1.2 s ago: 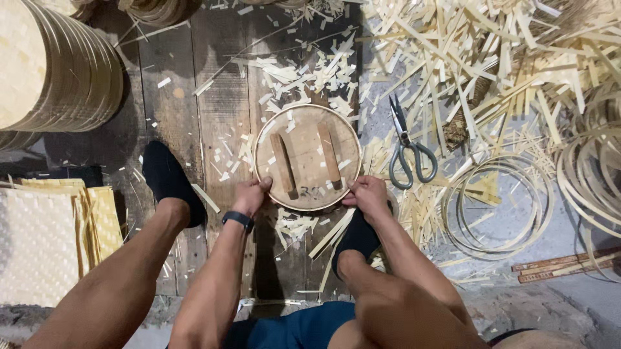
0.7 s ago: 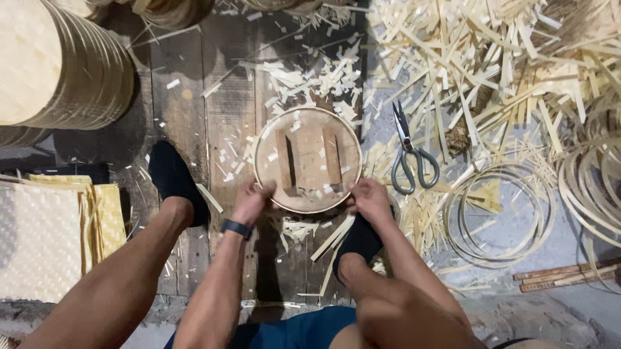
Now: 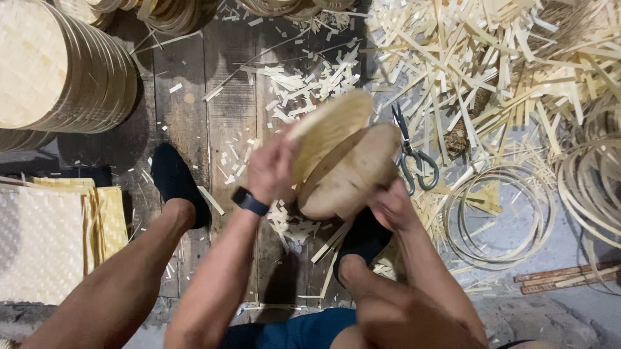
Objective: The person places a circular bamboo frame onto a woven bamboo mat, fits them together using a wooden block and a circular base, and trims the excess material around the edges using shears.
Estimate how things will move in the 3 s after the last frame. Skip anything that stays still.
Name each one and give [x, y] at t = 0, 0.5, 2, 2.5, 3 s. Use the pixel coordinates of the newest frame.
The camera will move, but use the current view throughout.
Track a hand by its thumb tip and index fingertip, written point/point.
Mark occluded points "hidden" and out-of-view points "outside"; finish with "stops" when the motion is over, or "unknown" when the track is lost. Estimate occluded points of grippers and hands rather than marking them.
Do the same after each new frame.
round woven bamboo tray: [325, 131] [262, 135] [35, 65] outside [2, 71]
round wooden base with two cleats: [351, 172] [329, 152] stops
left hand: [290, 143]/[294, 128] [189, 108]/[197, 121] [84, 135]/[92, 115] [72, 129]/[56, 102] [72, 127]/[62, 100]
right hand: [368, 195]/[366, 159] [340, 179]/[336, 175] [380, 192]/[375, 187] [382, 187]/[379, 186] [381, 184]/[379, 183]

